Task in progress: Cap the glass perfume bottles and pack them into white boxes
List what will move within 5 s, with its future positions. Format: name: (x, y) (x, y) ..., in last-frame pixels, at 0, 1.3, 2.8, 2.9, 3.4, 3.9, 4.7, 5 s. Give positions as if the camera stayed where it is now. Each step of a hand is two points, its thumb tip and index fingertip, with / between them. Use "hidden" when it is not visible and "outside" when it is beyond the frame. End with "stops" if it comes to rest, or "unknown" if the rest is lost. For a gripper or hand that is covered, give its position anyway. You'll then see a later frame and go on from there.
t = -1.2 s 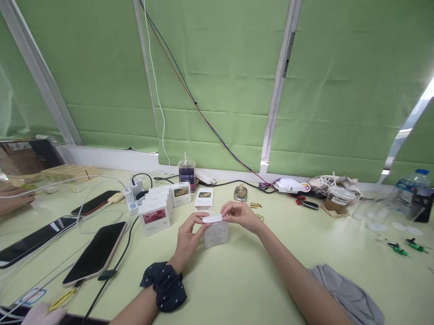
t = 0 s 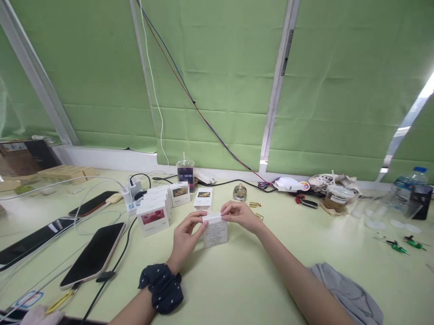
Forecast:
white box with green flower picture: (215, 231) (215, 231) (215, 229) (214, 229) (156, 236) (145, 231) (149, 225) (149, 225)
left hand: (206, 223)/(205, 224) (205, 223)/(204, 225) (218, 241)/(218, 224) (216, 243)/(217, 225) (163, 245)/(160, 234) (146, 241)/(141, 241) (189, 258)/(197, 254) (230, 216)/(231, 201)
right hand: (223, 219)/(223, 216) (223, 221)/(225, 219) (221, 246)/(217, 232) (220, 248)/(218, 235) (220, 237)/(218, 236) (218, 230)/(214, 228) (227, 226)/(223, 225) (240, 221)/(243, 204)

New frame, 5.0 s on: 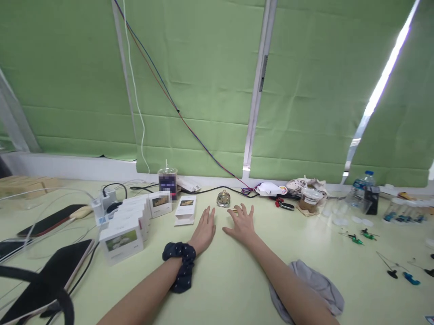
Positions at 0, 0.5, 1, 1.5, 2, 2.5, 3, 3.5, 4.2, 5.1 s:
yellowish glass perfume bottle: (223, 200) (223, 200) (225, 197) (224, 209) (222, 228) stops
small gold spray nozzle: (244, 211) (244, 211) (244, 211) (243, 209) (244, 209) (245, 210) (223, 218) hidden hidden (222, 220)
left hand: (213, 224)/(216, 209) (221, 204)/(220, 192) (222, 202)/(220, 196) (222, 213)/(221, 209) (219, 234)/(219, 229) (219, 235)/(219, 226) (219, 233)/(219, 211) (219, 234)/(225, 219) stops
right hand: (224, 228)/(227, 211) (249, 210)/(246, 202) (247, 212)/(244, 202) (248, 214)/(242, 205) (247, 215)/(242, 208) (243, 210)/(244, 211) (223, 220)/(223, 215) (221, 223)/(225, 215) (220, 224)/(224, 217) (228, 211)/(229, 211)

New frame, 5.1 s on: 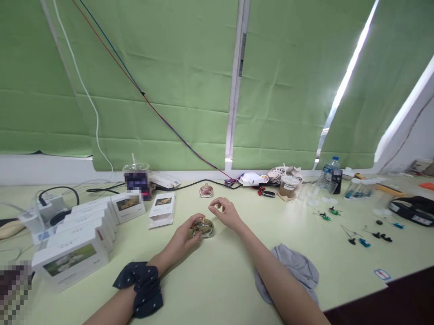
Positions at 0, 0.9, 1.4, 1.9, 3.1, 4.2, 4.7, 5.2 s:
yellowish glass perfume bottle: (203, 229) (203, 230) (204, 231) (203, 230) (203, 233) (200, 234) (197, 239) (196, 238)
gold bottle cap: hidden (224, 216) (220, 210) (220, 209) (203, 218) (201, 226) stops
left hand: (200, 231)/(205, 218) (200, 232)/(203, 218) (200, 233)/(204, 218) (201, 233)/(203, 216) (200, 235)/(199, 208) (203, 236)/(204, 220) (181, 214)/(184, 197) (132, 183)/(117, 172)
right hand: (209, 208)/(210, 208) (226, 220)/(220, 217) (220, 207)/(219, 209) (219, 207)/(223, 206) (202, 226)/(202, 214) (199, 233)/(201, 219) (198, 233)/(200, 221) (197, 233)/(200, 222)

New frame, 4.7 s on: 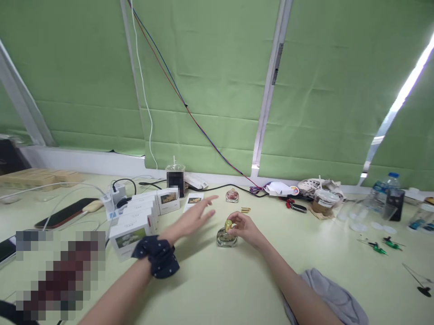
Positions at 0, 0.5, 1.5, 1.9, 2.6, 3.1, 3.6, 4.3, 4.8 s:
yellowish glass perfume bottle: (227, 238) (226, 237) (225, 236) (226, 237) (227, 236) (234, 228) (240, 221) stops
gold bottle cap: (229, 225) (228, 225) (228, 225) (229, 225) (228, 224) (235, 217) (241, 211) stops
white box with yellow flower picture: (194, 200) (194, 200) (194, 200) (194, 200) (194, 200) (196, 206) (202, 212) (215, 222) (215, 221)
left hand: (214, 212)/(216, 197) (173, 179)/(163, 168) (173, 177)/(169, 169) (186, 183)/(185, 171) (200, 214)/(196, 204) (201, 221)/(199, 208) (205, 229)/(205, 212) (209, 246)/(217, 224) (211, 239)/(218, 224)
right hand: (228, 233)/(229, 221) (227, 233)/(229, 222) (226, 233)/(228, 223) (228, 233)/(229, 223) (228, 250)/(224, 229) unknown

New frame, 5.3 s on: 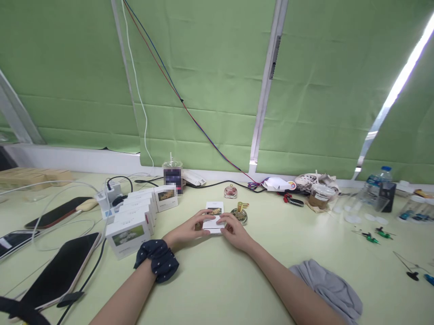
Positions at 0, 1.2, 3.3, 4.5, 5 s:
right hand: (223, 230)/(217, 225) (221, 229)/(216, 226) (221, 231)/(225, 234) unknown

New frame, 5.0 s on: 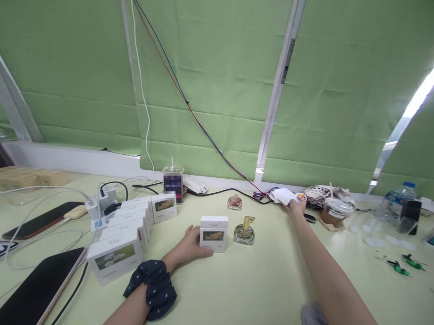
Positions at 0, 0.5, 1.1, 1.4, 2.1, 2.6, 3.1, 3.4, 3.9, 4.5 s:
plain white cardboard insert: hidden (283, 190) (240, 213) (228, 234) (226, 251) (233, 262) (238, 266) (243, 249) (238, 242) (236, 245)

